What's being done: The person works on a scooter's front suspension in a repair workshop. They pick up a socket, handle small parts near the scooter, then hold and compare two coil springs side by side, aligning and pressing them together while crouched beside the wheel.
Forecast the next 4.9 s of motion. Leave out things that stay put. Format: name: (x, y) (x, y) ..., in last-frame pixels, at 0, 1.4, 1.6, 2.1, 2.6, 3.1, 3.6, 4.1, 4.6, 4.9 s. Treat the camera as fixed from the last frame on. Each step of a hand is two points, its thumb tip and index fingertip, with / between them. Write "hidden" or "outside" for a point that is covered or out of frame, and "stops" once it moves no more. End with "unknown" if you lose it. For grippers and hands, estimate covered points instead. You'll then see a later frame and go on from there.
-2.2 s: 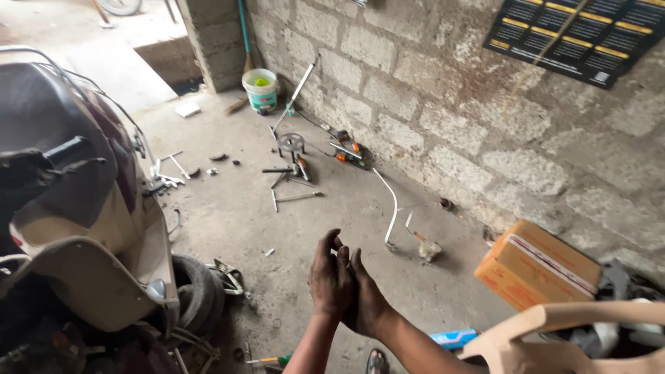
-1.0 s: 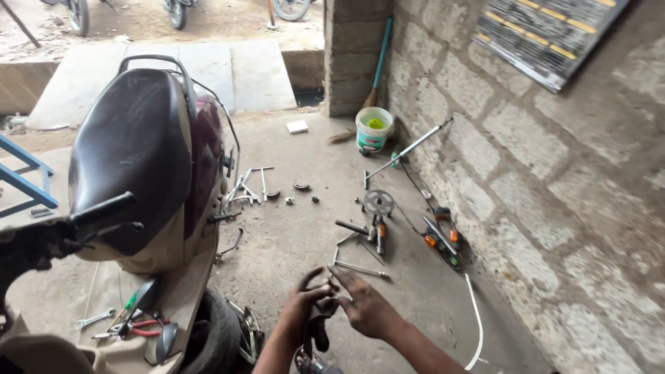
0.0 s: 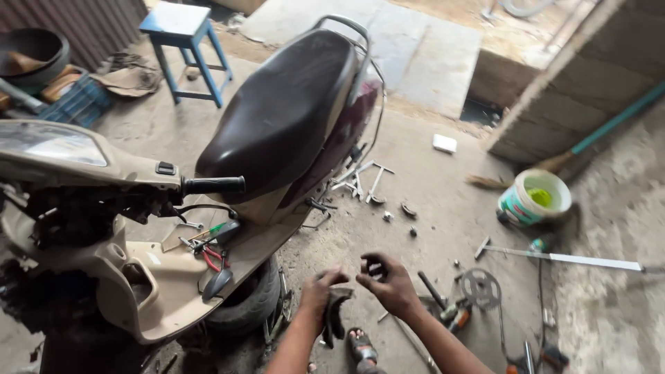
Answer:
dark greasy rag: (336, 310) (275, 307) (305, 285) (277, 303) (277, 275) (261, 252) (322, 263) (256, 234) (236, 247) (236, 247)
left hand: (342, 271)/(349, 279) (254, 291)/(263, 287) (277, 262)/(286, 259) (254, 285)/(263, 282) (275, 246)/(282, 260) (224, 263)/(247, 250) (274, 281)/(291, 270) (238, 312)/(228, 300) (226, 265)/(253, 246) (255, 267)/(272, 269)
right hand: (361, 275)/(361, 264) (329, 269)/(322, 248) (317, 289)/(302, 274) (312, 301)/(277, 268) (293, 254)/(287, 246) (239, 254)/(241, 249) (312, 244)/(317, 254) (268, 235)/(279, 206) (270, 243)/(260, 239) (280, 180)/(286, 168)

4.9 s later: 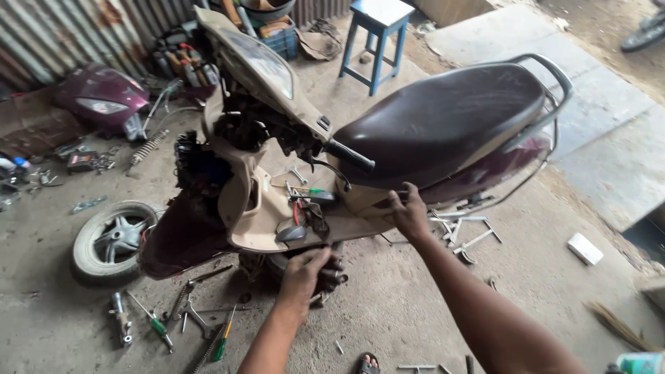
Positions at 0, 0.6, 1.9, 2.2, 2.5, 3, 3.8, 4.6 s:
left hand: (325, 251)/(336, 261) (266, 232)/(273, 237) (298, 203)/(303, 210) (240, 248)/(245, 241) (187, 307)/(189, 306) (222, 320)/(222, 311) outside outside
right hand: (390, 193)/(401, 185) (321, 178)/(337, 128) (338, 175)/(340, 153) (338, 187)/(346, 150) (333, 206)/(335, 158) (348, 357)/(352, 356) outside outside

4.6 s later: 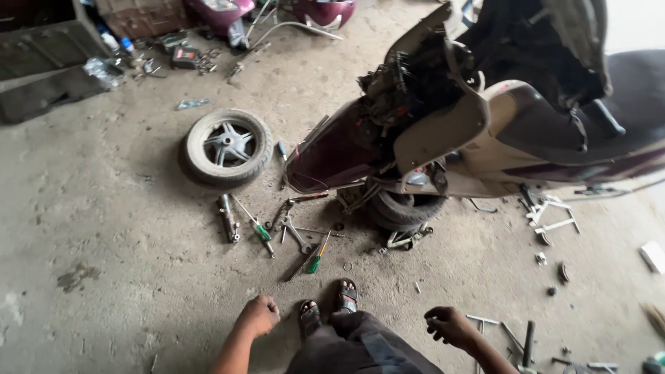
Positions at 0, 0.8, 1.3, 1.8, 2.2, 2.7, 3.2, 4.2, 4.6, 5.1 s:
long steel coil spring: (279, 215) (279, 215) (279, 215) (279, 215) (302, 241) (295, 237) (286, 224) stops
long steel coil spring: (302, 264) (302, 264) (302, 264) (302, 264) (322, 269) (289, 250) (276, 238) (273, 230) stops
left hand: (276, 315)/(275, 315) (201, 266)/(201, 262) unknown
right hand: (428, 320)/(424, 319) (320, 289)/(320, 289) unknown

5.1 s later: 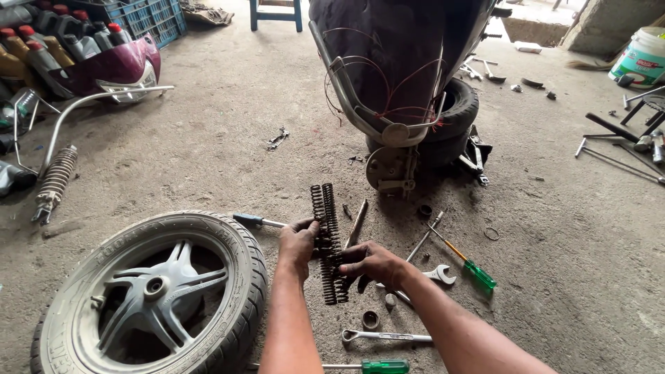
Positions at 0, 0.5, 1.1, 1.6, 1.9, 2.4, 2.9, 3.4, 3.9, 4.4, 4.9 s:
long steel coil spring: (323, 245) (327, 254) (327, 249) (318, 237) (325, 225) (327, 122) (342, 130) (348, 138) (350, 139) (350, 134) (354, 153)
long steel coil spring: (335, 243) (340, 252) (339, 249) (342, 233) (350, 212) (371, 133) (377, 144) (369, 141) (368, 142) (369, 136) (372, 154)
left hand: (316, 224)/(317, 220) (334, 237)/(332, 229) (338, 240)/(336, 228) (331, 240)/(326, 232) (334, 215)/(327, 211) (349, 95)/(339, 79) (355, 79)/(351, 38) (363, 68)/(361, 56) (366, 77)/(369, 62) (369, 67)/(370, 54) (369, 79)/(372, 69)
right hand: (340, 270)/(332, 259) (341, 278)/(339, 274) (348, 211)/(350, 189) (346, 214)/(344, 205) (351, 178)/(351, 166) (377, 84)/(380, 62) (389, 83)/(392, 53) (384, 63)/(379, 41) (383, 59)/(380, 34) (386, 51)/(381, 27) (388, 61)/(381, 39)

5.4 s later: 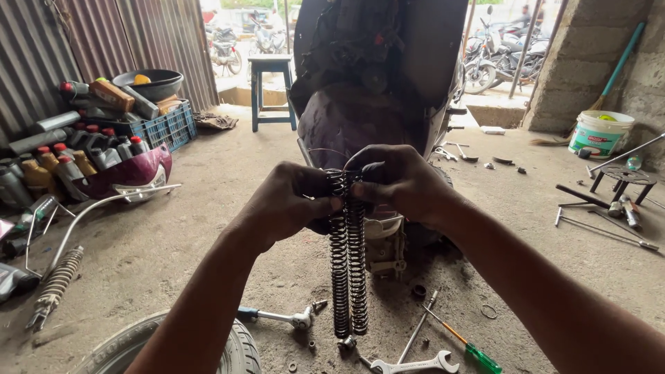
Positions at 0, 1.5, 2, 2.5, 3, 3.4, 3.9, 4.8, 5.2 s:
long steel coil spring: (339, 255) (307, 227) (317, 229) (328, 240) stops
long steel coil spring: (356, 252) (347, 206) (351, 230) (344, 244) stops
left hand: (338, 204)/(343, 196) (301, 176)/(295, 162) (323, 182)/(319, 158) (332, 196)/(328, 161) (334, 197)/(333, 166) (333, 192)/(335, 155) (335, 194)/(336, 162) stops
right hand: (353, 191)/(346, 176) (365, 167)/(369, 154) (345, 178)/(345, 152) (337, 200)/(336, 178) (339, 187)/(339, 166) (341, 181)/(339, 158) (338, 185)/(340, 162) stops

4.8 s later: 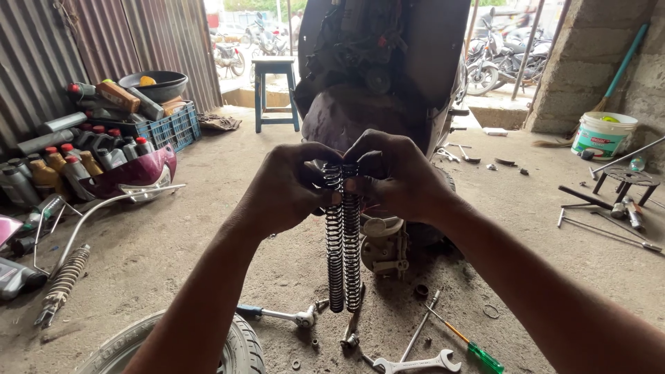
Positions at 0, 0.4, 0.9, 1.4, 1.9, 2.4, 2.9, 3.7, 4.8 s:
left hand: (343, 195)/(344, 163) (342, 196)/(344, 165) (345, 201)/(349, 179) (345, 202)/(351, 179) (346, 203)/(352, 180) (341, 204)/(345, 173) (347, 207)/(351, 185) stops
right hand: (345, 186)/(346, 163) (343, 187)/(348, 165) (343, 192)/(347, 173) (345, 192)/(348, 174) (344, 193)/(349, 175) (343, 194)/(345, 175) (350, 198)/(346, 178) stops

